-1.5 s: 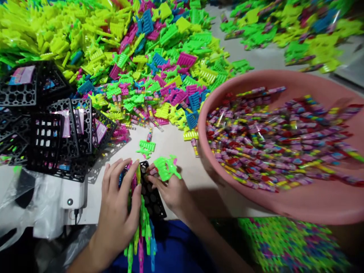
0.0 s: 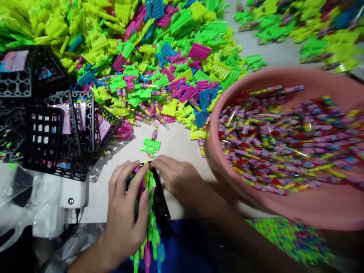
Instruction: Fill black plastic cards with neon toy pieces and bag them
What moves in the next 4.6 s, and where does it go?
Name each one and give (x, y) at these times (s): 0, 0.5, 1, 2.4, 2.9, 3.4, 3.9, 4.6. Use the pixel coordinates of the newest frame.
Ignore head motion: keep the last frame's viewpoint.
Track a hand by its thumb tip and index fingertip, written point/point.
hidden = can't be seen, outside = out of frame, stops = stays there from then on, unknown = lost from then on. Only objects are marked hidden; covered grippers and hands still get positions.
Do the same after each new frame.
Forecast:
black plastic card filled with neon toys: (148, 197) (150, 195) (150, 187) (147, 185) (144, 185) (139, 184) (137, 186) (131, 170)
green toy with candy tube: (151, 146) (165, 153) (177, 169) hidden hidden hidden hidden hidden
yellow toy with candy tube: (198, 135) (198, 135) (198, 135) (181, 160) (176, 174) (164, 189) (149, 192) hidden
left hand: (142, 190)/(149, 166) (136, 179)/(141, 158) (140, 187)/(147, 162) (134, 184)/(143, 161) (139, 184)/(144, 161) (139, 185)/(148, 169) (135, 188)/(145, 171) (140, 187)/(149, 165)
right hand: (160, 169)/(145, 164) (184, 159)/(167, 142) (154, 174)/(152, 172) (182, 171)/(179, 168) (168, 181)/(162, 171) (159, 190)/(148, 171) (156, 187)/(142, 174) (162, 157)/(161, 151)

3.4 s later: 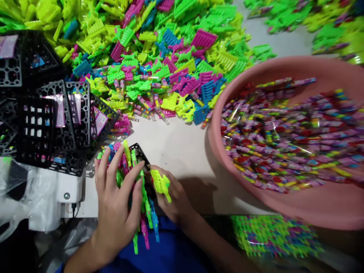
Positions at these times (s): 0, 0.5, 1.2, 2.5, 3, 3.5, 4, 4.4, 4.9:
black plastic card filled with neon toys: (135, 179) (132, 183) (127, 167) (125, 166) (126, 165) (127, 165) (127, 170) stops
yellow toy with candy tube: (161, 184) (146, 187) hidden hidden hidden hidden hidden hidden hidden
pink toy with candy tube: hidden hidden (149, 144) (149, 182) (146, 183) (145, 182) (136, 184) stops
pink plastic toy piece: hidden hidden (162, 147) (163, 145) (163, 145) (151, 152) (176, 169) (195, 170) (195, 170)
yellow plastic toy piece: hidden hidden (181, 140) (178, 144) (179, 142) (167, 144) (199, 163) (231, 172) (218, 163)
yellow plastic toy piece: hidden hidden (162, 128) (162, 128) (162, 128) (161, 126) (177, 146) (182, 150) (182, 150)
left hand: (134, 181)/(144, 164) (130, 183)/(141, 166) (135, 182)/(145, 160) (139, 184)/(147, 160) (137, 184)/(146, 161) (135, 182)/(146, 159) (122, 186)/(136, 163) (185, 205)/(220, 186) (184, 173)/(192, 159)
right hand: (156, 185)/(145, 166) (153, 182)/(138, 170) (160, 153)/(159, 146) (149, 179)/(144, 185) (175, 154)/(164, 139) (151, 154)/(151, 133) (177, 174)/(171, 154) (237, 123)/(217, 111) (242, 106)/(232, 101)

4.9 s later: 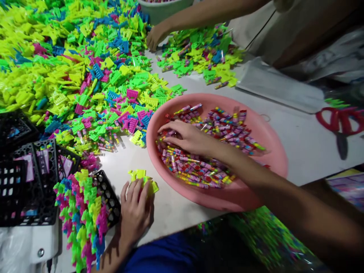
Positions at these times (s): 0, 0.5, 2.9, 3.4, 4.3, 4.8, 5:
yellow plastic toy piece: (151, 184) (147, 199) (126, 193) (126, 193) (102, 195) stops
left hand: (148, 196)/(150, 182) (142, 206)/(151, 198) (133, 191)/(132, 187) (133, 191)/(133, 187) (114, 194)/(112, 189) stops
right hand: (163, 137)/(159, 134) (165, 137)/(163, 128) unknown

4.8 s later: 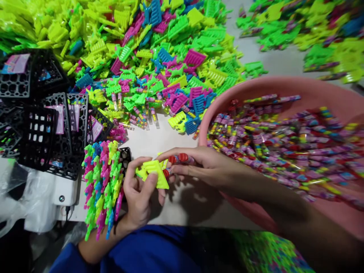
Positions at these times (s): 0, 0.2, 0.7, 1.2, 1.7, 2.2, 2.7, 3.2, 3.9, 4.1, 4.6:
pink plastic toy piece: (164, 176) (164, 176) (164, 176) (164, 176) (164, 176) (164, 176) (164, 182) (153, 174) (154, 181) (156, 181) (155, 171)
yellow plastic toy piece: (154, 173) (153, 173) (151, 179) (160, 187) (163, 184) (147, 155) (135, 145) stops
bunch of red-capped candy tubes: (180, 162) (180, 163) (174, 175) (180, 182) (183, 181) (194, 154) (196, 148) (203, 155) (190, 171) (191, 171) (188, 162)
left hand: (156, 173)/(149, 163) (157, 172)/(149, 164) (159, 176)/(153, 167) (159, 191)/(166, 194) (169, 195)/(164, 181) (155, 172)/(153, 154) (164, 189)/(165, 174) (157, 182)/(144, 165) (165, 181)/(152, 182) (168, 182)/(152, 182) (165, 171)/(147, 172)
right hand: (162, 169)/(150, 163) (165, 169)/(152, 163) (184, 174)/(159, 171) (183, 177)/(153, 173) (185, 173)/(151, 168) (186, 153)/(163, 140) (173, 151)/(165, 150) (174, 161)/(171, 167) (170, 172)/(181, 189) (170, 171)/(181, 190) (166, 165)/(184, 182)

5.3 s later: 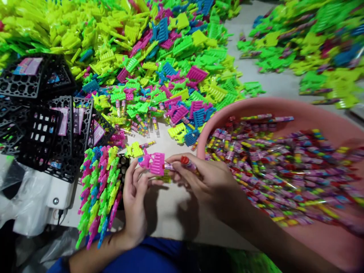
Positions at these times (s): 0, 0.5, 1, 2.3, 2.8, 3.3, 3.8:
pink plastic toy piece: (153, 163) (154, 142) (168, 132) stops
yellow plastic toy piece: (165, 177) (163, 189) (160, 201) (151, 200) (155, 202) (152, 201) (153, 199)
bunch of red-capped candy tubes: (188, 164) (191, 177) (176, 180) (170, 194) stops
left hand: (147, 176)/(137, 163) (172, 193)/(179, 179) (162, 200)/(154, 194) (155, 197)/(150, 189) (157, 200)/(153, 190) (157, 200)/(154, 194) (156, 200)/(157, 197)
right hand: (168, 164)/(167, 172) (166, 180)/(150, 156) (169, 183)/(163, 189) (166, 195)/(168, 208) (164, 202)/(166, 207) (165, 204)/(165, 205) (167, 202)/(166, 205)

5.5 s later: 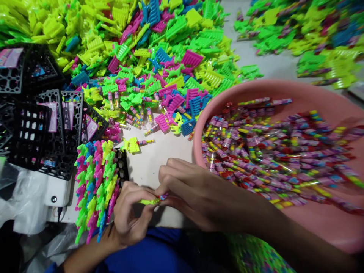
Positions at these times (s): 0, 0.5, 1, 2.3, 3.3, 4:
yellow plastic toy piece: (149, 202) (148, 198) (145, 194) (147, 187) (141, 183) (144, 186)
bunch of red-capped candy tubes: (163, 197) (163, 196) (160, 195) (162, 182) (163, 190) (161, 192)
left hand: (153, 206)/(154, 199) (153, 199)/(152, 194) (151, 195)/(152, 192) (149, 178)/(148, 176) (141, 174)/(136, 168) (144, 177)/(140, 164)
right hand: (164, 192)/(165, 201) (161, 193)/(162, 200) (160, 193)/(159, 200) (154, 194)/(159, 189) (160, 190)/(139, 167) (169, 189)/(143, 170)

